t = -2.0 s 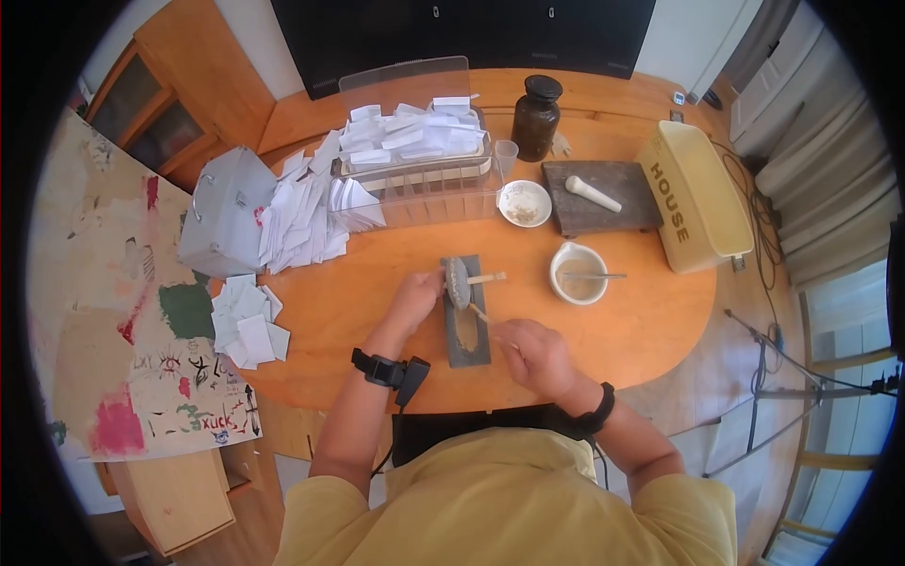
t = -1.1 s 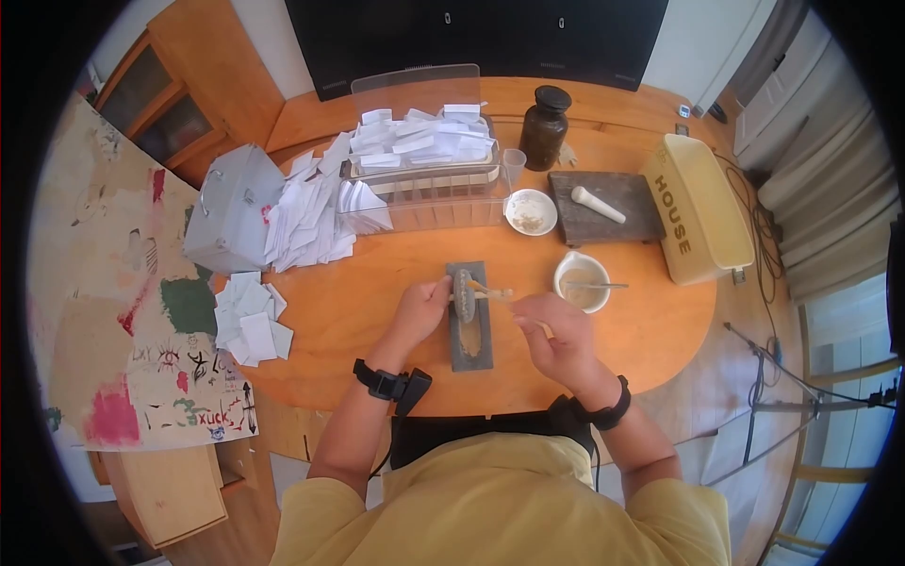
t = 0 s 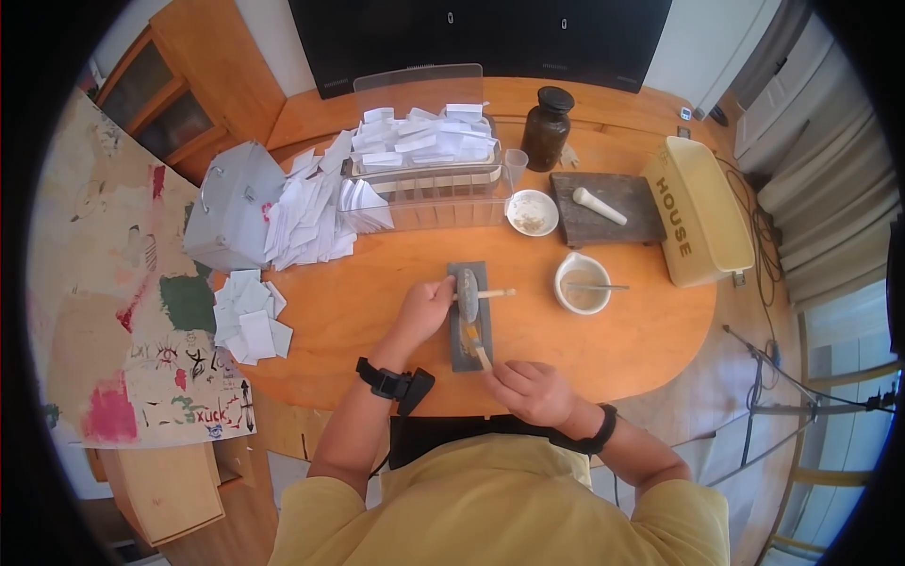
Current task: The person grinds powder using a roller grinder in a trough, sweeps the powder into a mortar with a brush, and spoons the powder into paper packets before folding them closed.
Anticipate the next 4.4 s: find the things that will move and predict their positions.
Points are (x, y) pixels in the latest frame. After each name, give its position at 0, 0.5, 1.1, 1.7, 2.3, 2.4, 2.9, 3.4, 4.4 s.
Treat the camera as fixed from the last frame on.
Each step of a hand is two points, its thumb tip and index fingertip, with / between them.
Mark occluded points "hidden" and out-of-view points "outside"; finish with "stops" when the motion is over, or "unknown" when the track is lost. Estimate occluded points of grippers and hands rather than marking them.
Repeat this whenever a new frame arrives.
small wooden-handled brush: (482, 355) (501, 285) (495, 263) (496, 282) (523, 296) (521, 307) (525, 335) (511, 311) (502, 273)
right hand: (505, 392)/(487, 375) (528, 261)/(521, 267) (514, 242)/(511, 248) (506, 281)/(504, 276) (540, 286)/(535, 287) (540, 304)/(535, 301) (531, 339)/(533, 334) (537, 302)/(533, 303) (527, 260)/(522, 262)

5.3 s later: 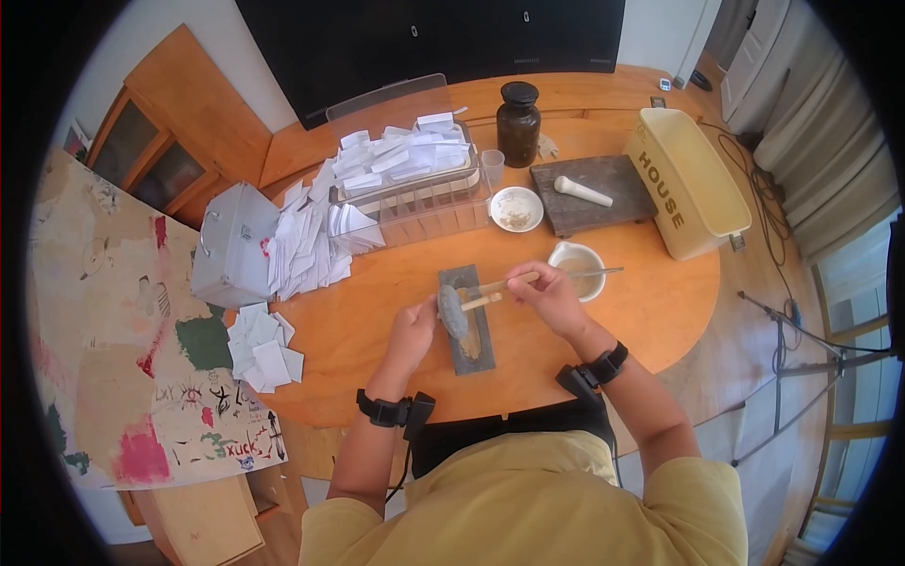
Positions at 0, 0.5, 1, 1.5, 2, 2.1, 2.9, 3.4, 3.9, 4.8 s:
stone roller wheel with wooden axle: (452, 310) (452, 309) (457, 313) (458, 309) (456, 300) (456, 300) (450, 299) (449, 299) (480, 240) (606, 171)
small wooden-handled brush: (498, 286) (497, 288) (483, 281) (488, 301) (495, 325) (496, 325) (503, 301) (504, 304) (536, 301) (622, 275)
left hand: (432, 295)/(443, 321) (433, 294)/(450, 312) (436, 297)/(451, 315) (437, 293)/(450, 316) (436, 286)/(449, 308) (437, 287)/(449, 308) (431, 286)/(448, 302) (427, 286)/(445, 300) (458, 226)/(459, 258) (600, 166)/(589, 181)
right hand: (509, 283)/(506, 278) (513, 292)/(509, 285) (511, 280)/(504, 275) (530, 304)/(515, 301) (537, 330)/(516, 325) (536, 328)/(516, 323) (526, 303)/(519, 299) (529, 312)/(519, 306) (561, 309)/(556, 302) (641, 292)/(638, 285)

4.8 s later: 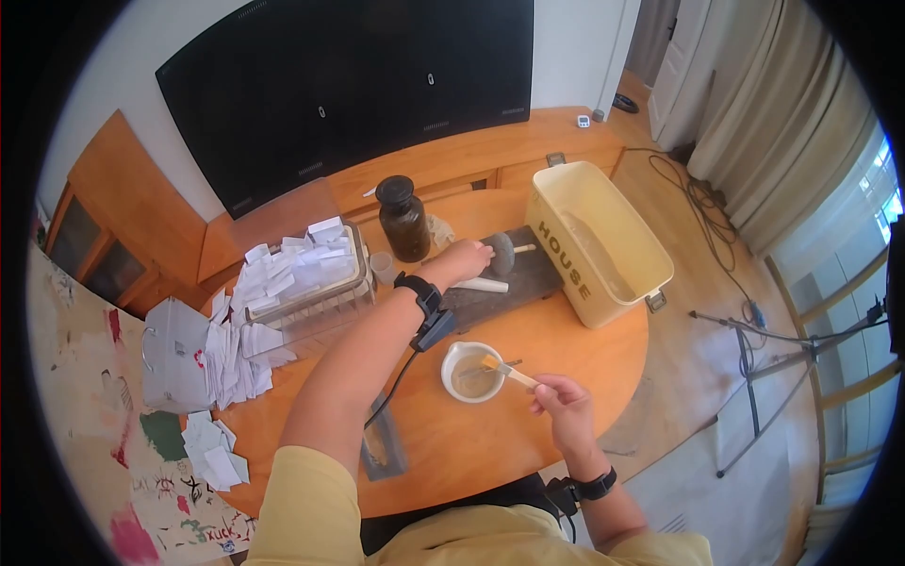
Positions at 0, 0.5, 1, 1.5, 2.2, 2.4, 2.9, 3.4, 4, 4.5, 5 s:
small wooden-handled brush: (515, 374) (516, 370) (506, 370) (429, 402) (384, 404) (373, 410) (357, 425) (371, 405) (357, 430) (356, 425) (350, 427)
left hand: (493, 248)/(484, 265) (496, 246)/(482, 259) (489, 242)/(479, 251) (401, 271)/(406, 275) (348, 442)/(355, 441) (367, 446)/(376, 448) (373, 448)/(380, 450) (360, 461)/(336, 437) (378, 484)/(350, 446) stops
right hand: (537, 388)/(534, 380) (539, 385)/(534, 376) (527, 386)/(523, 377) (455, 409)/(450, 403) (410, 418)/(408, 410) (397, 429)/(397, 422) (379, 452)/(380, 446) (394, 416)/(390, 408) (379, 442)/(362, 434) stops

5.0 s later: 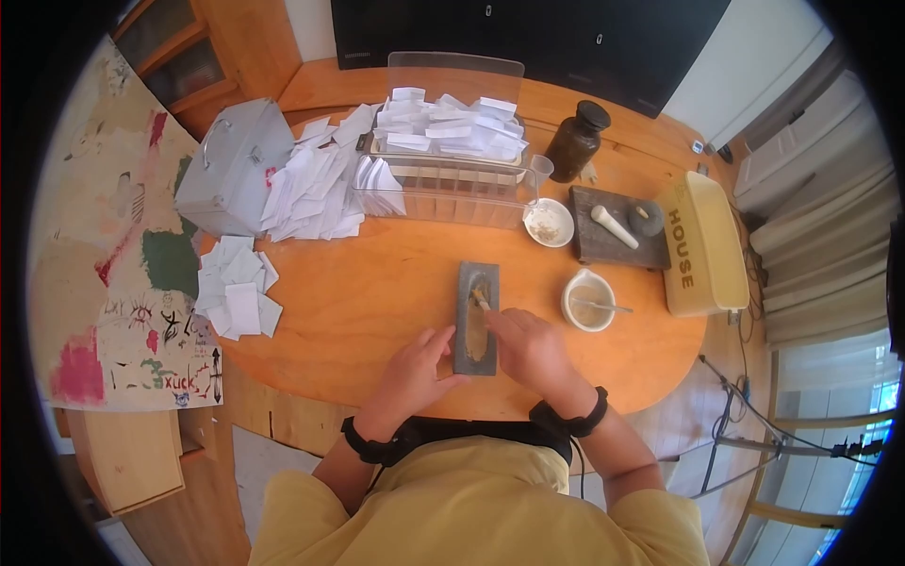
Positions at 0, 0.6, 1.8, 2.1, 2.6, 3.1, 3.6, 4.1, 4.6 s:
small wooden-handled brush: (485, 307) (483, 323) (515, 333) (505, 344) (508, 324) (505, 326) (511, 333) (516, 337) (526, 322)
left hand: (464, 379)/(453, 329) (466, 380)/(455, 328) (465, 379)/(453, 329) (464, 380)/(455, 329) (466, 381)/(455, 327) (466, 378)/(455, 329) (484, 379)/(454, 322) (499, 361)/(464, 323) (471, 354)/(455, 309)
right hand: (501, 334)/(492, 316) (494, 355)/(487, 337) (526, 335)/(523, 330) (516, 338)/(514, 337) (516, 324)/(514, 321) (513, 323)/(512, 320) (519, 338)/(515, 331) (520, 345)/(517, 338) (535, 333)/(533, 323)

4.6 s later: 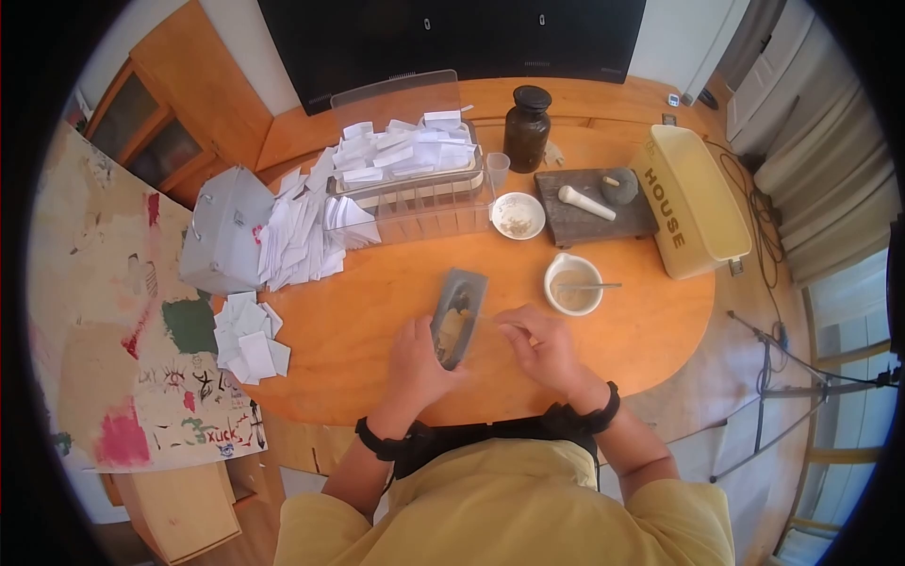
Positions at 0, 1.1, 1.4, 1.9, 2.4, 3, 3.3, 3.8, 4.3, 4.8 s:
small wooden-handled brush: (492, 320) (494, 316) (496, 316) (595, 253) (612, 259) (583, 261) (570, 262) (541, 266) (556, 268) (537, 251)
gray stone grinding trough: (455, 318) (455, 320) (455, 319) (452, 324) (450, 325) (450, 324) (438, 324) (424, 330) stops
white ceramic mortar: (573, 284) (573, 284) (573, 284) (573, 284) (573, 285) (549, 289) (538, 292) (514, 301) stops
thin metal spoon: (591, 286) (591, 286) (591, 286) (591, 286) (587, 287) (567, 292) (555, 292) (531, 299) stops
left hand: (458, 360)/(432, 320) (431, 361)/(430, 312) (432, 360)/(431, 311) (436, 370)/(417, 310) (436, 370)/(406, 325) (441, 363)/(412, 324) (421, 360)/(399, 323) (410, 365)/(382, 325) (416, 370)/(387, 337) (422, 371)/(389, 339)
right hand: (504, 329)/(500, 319) (511, 326)/(506, 318) (511, 327)/(506, 319) (626, 256)/(617, 252) (632, 264)/(624, 259) (607, 263)/(598, 260) (595, 263)/(585, 261) (569, 267)/(560, 264) (586, 271)/(577, 266) (568, 253)/(558, 252)

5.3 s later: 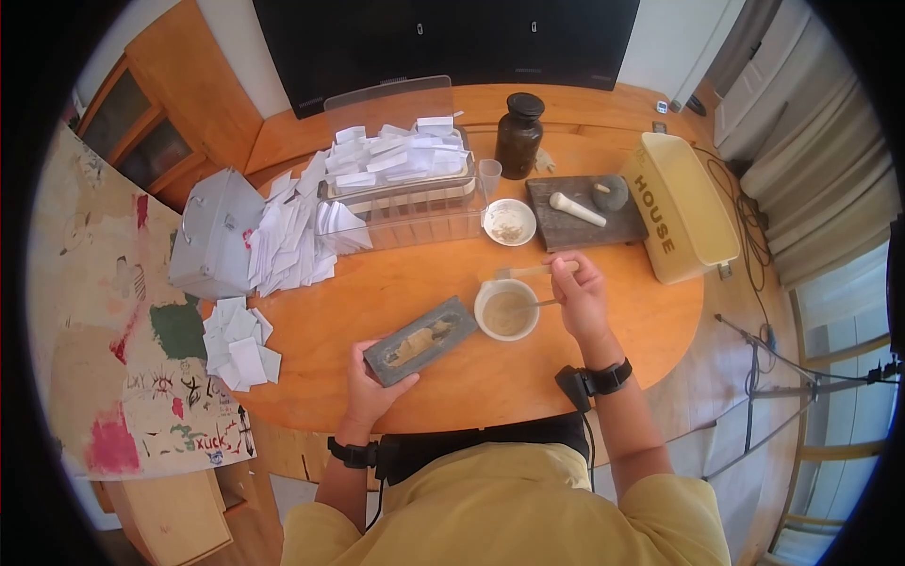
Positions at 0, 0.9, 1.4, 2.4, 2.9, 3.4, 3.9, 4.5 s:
small wooden-handled brush: (532, 270) (534, 267) (549, 263) (587, 242) (575, 250) (490, 297) (466, 304) (484, 305)
gray stone grinding trough: (417, 341) (414, 340) (411, 346) (434, 332) (435, 330) (437, 327) (440, 325) (446, 321)
thin metal spoon: (537, 304) (539, 304) (547, 306) (564, 285) (553, 284) (585, 291) stops
right hand: (556, 261)/(547, 264) (560, 257)/(550, 262) (577, 253)/(565, 259) (614, 251)/(605, 250) (602, 251)/(593, 250) (509, 280)/(501, 287) (489, 282)/(484, 290) (503, 285)/(501, 293)

